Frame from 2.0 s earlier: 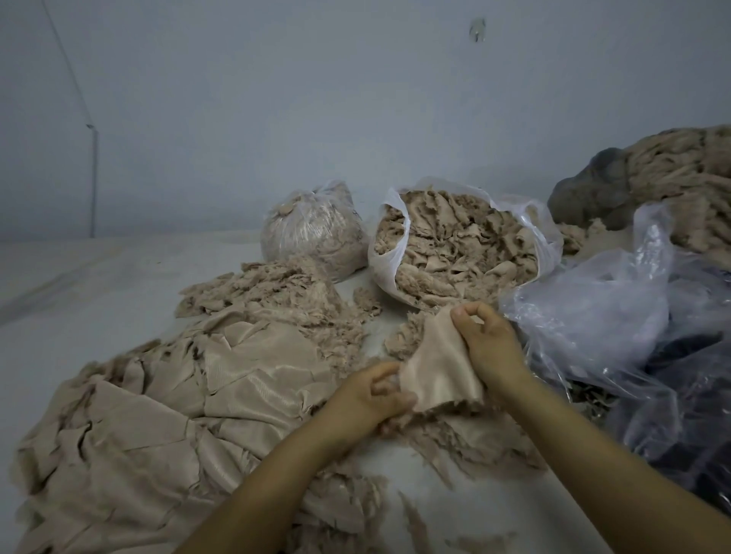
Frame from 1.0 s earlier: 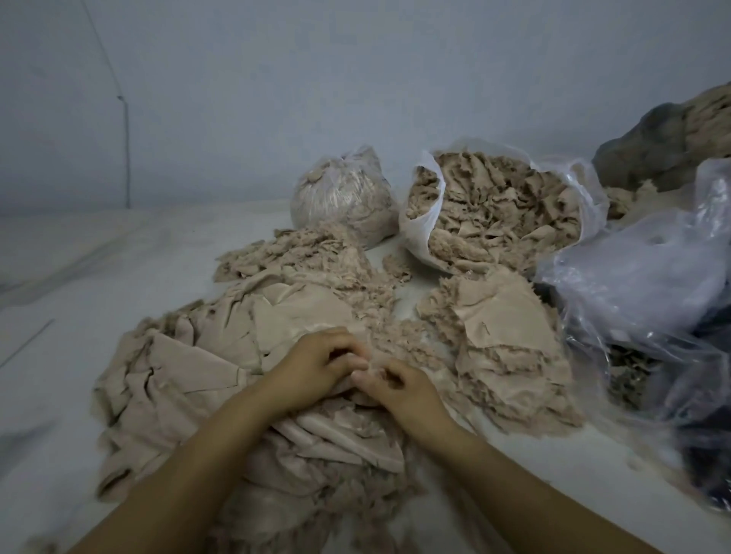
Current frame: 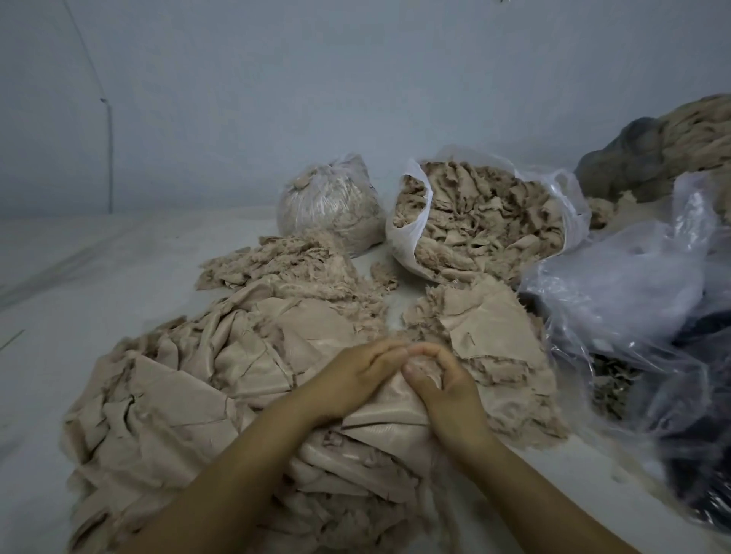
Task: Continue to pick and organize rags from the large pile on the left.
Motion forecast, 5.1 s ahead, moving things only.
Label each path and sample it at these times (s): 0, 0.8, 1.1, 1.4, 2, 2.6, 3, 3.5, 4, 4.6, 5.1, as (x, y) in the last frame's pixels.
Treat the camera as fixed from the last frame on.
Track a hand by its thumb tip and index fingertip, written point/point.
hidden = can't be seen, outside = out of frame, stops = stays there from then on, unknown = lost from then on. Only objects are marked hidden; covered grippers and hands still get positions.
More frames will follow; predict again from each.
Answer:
beige fabric rag: (391, 402) (407, 376) (434, 364) (441, 358) (492, 316) stops
beige fabric rag: hidden hidden hidden hidden (364, 427) (375, 387) (402, 375) (390, 392) (413, 445) (418, 403) (455, 399)
left hand: (408, 352)/(422, 359) (399, 342)/(397, 380) (364, 345)/(351, 378) (433, 388)/(430, 398) (358, 416)/(345, 410) (344, 341)/(341, 364) (372, 387)/(360, 405) (383, 382)/(400, 370) (383, 345)/(411, 386) (391, 357)/(387, 382) (380, 334)/(376, 370)
right hand: (402, 366)/(403, 356) (411, 352)/(406, 367) (445, 333)/(440, 337) (448, 316)/(440, 331) (380, 399)/(383, 392) (400, 366)/(409, 384) (441, 350)/(438, 363) (396, 403)/(395, 416) (390, 394)/(401, 384) (416, 369)/(410, 376) (444, 357)/(435, 372)

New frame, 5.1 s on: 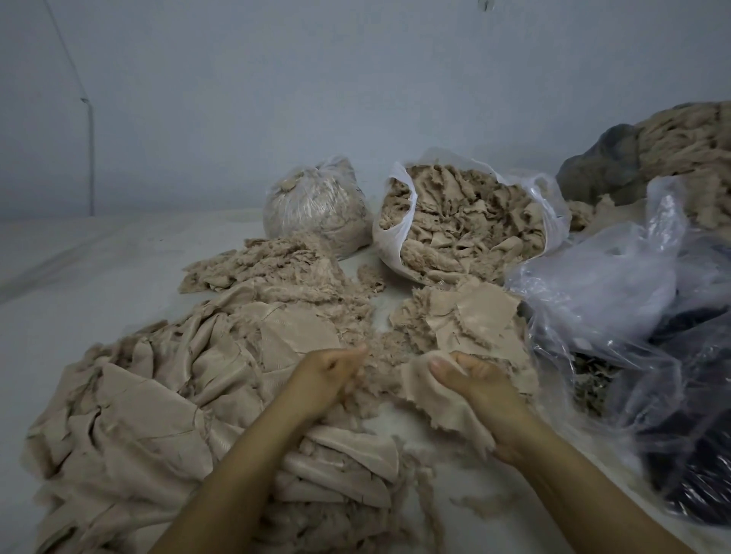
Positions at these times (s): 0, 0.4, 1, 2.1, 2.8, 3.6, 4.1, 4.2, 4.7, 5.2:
beige fabric rag: (440, 400) (395, 371) (423, 343) (478, 318) stops
beige fabric rag: hidden hidden hidden (282, 442) (332, 346) (372, 459) (393, 428) (391, 430) (420, 417) (420, 418)
large bunch of beige fabric: (200, 420) (200, 420) (200, 420) (156, 424) (139, 431) (154, 437) stops
left hand: (365, 336)/(361, 373) (382, 346)/(389, 349) (404, 322)/(400, 339) (243, 438)/(247, 410) (243, 492)/(244, 462) (388, 392)/(395, 396) (368, 393)/(376, 409) (354, 382)/(363, 400) (377, 387)/(406, 404) (373, 388)/(387, 409)
right hand: (429, 359)/(420, 373) (399, 406)/(394, 394) (447, 330)/(444, 332) (337, 436)/(341, 418) (359, 311)/(362, 327) (381, 408)/(379, 402) (419, 376)/(413, 394) (422, 373)/(415, 391) (444, 364)/(434, 375) (450, 368)/(441, 379)

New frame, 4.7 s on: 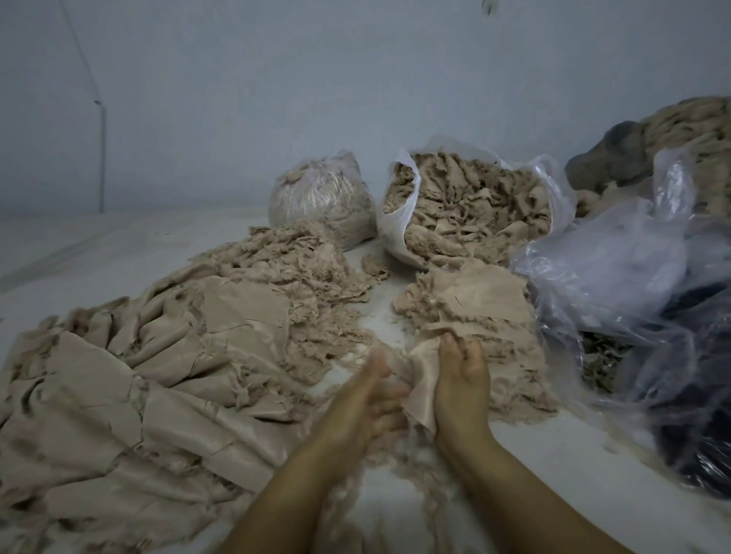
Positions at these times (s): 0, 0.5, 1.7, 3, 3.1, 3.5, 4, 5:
beige fabric rag: (423, 383) (424, 384) (402, 417) (463, 296) (465, 299) (479, 300) stops
beige fabric rag: hidden hidden hidden hidden hidden hidden (314, 424) (358, 382)
large bunch of beige fabric: (154, 400) (154, 400) (154, 400) (154, 400) (147, 397) (142, 399) (163, 395) (175, 386)
left hand: (380, 353)/(409, 375) (375, 356)/(390, 380) (394, 365)/(389, 359) (313, 353)/(304, 377) (286, 388)/(284, 398) (253, 454)/(259, 438) (278, 419)/(297, 410) (329, 370)/(336, 348)
right hand: (448, 334)/(437, 347) (454, 339)/(445, 350) (385, 371)/(391, 396) (484, 253)/(475, 262) (487, 268)/(483, 263) (492, 258)/(510, 250) (344, 379)/(352, 372) (390, 352)/(386, 370)

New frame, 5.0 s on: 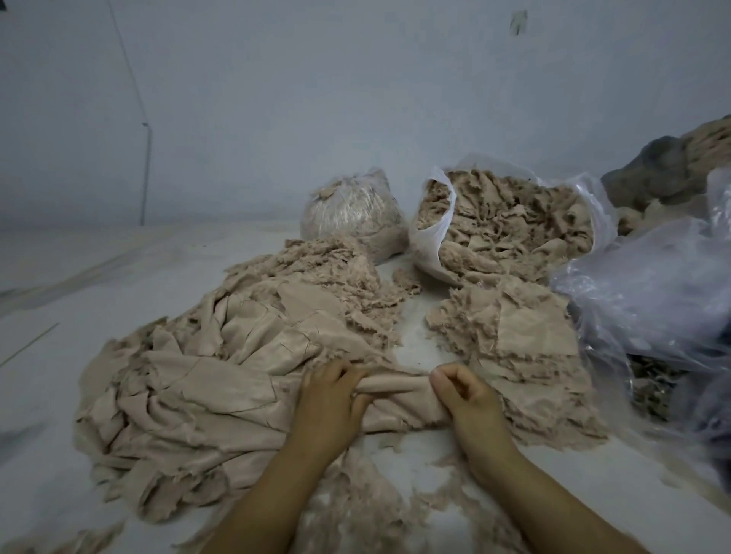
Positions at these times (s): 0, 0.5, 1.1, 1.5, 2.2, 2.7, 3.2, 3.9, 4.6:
beige fabric rag: (397, 397) (403, 401) (418, 419) (423, 412) (364, 386) (392, 386) (440, 383) (533, 305) (533, 305)
left hand: (366, 385)/(373, 363) (362, 397)/(377, 371) (351, 345)/(360, 346) (425, 368)/(416, 359) (346, 342)/(356, 346) (377, 347)/(392, 355) (412, 375)/(421, 398) (380, 455)/(376, 422) (397, 363)/(391, 385)
right hand: (430, 369)/(426, 387) (430, 369)/(432, 390) (414, 396)/(410, 389) (429, 367)/(426, 369) (413, 399)/(400, 391) (427, 371)/(427, 395) (455, 352)/(443, 360) (541, 278)/(564, 268) (416, 378)/(428, 393)

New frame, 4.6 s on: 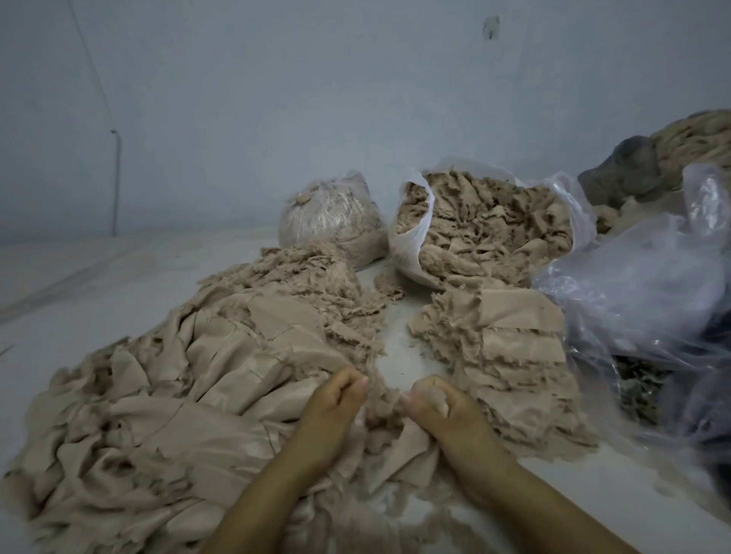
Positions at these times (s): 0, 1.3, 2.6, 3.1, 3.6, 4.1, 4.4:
beige fabric rag: (409, 445) (417, 415) (463, 381) (496, 318) stops
beige fabric rag: hidden hidden hidden hidden (380, 422) (412, 447) (440, 422)
large bunch of beige fabric: (188, 417) (178, 419) (178, 419) (178, 419) (173, 425) stops
left hand: (376, 376)/(370, 400) (407, 414)/(407, 416) (338, 379)/(342, 362) (358, 416)/(364, 382) (351, 388)/(338, 415) (410, 431)/(406, 415) (371, 394)/(371, 420)
right hand: (396, 392)/(409, 407) (421, 374)/(421, 394) (485, 336)/(473, 361) (496, 311)/(511, 295) (399, 399)/(411, 416) (418, 375)/(422, 404) (466, 356)/(455, 369)

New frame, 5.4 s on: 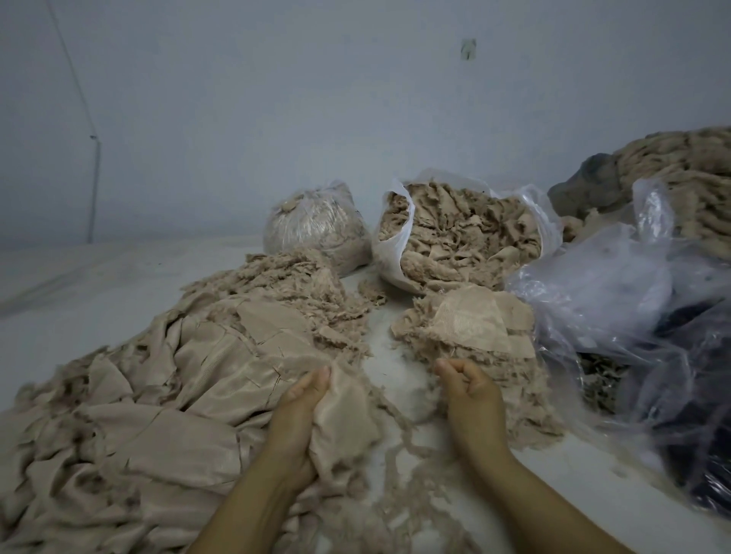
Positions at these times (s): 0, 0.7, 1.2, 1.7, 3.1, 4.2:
beige fabric rag: (343, 425) (359, 436) (370, 450) (457, 309) (468, 320) (468, 320)
beige fabric rag: hidden hidden hidden hidden (396, 385) (334, 394)
left hand: (336, 375)/(349, 381) (356, 373)/(367, 388) (378, 385)/(386, 402) (333, 401)/(326, 415) (374, 395)/(368, 426) (337, 370)/(347, 397)
right hand: (439, 358)/(429, 374) (363, 408)/(368, 428) (362, 402)/(375, 410) (479, 275)/(491, 279) (409, 371)/(411, 386) (365, 411)/(361, 416)

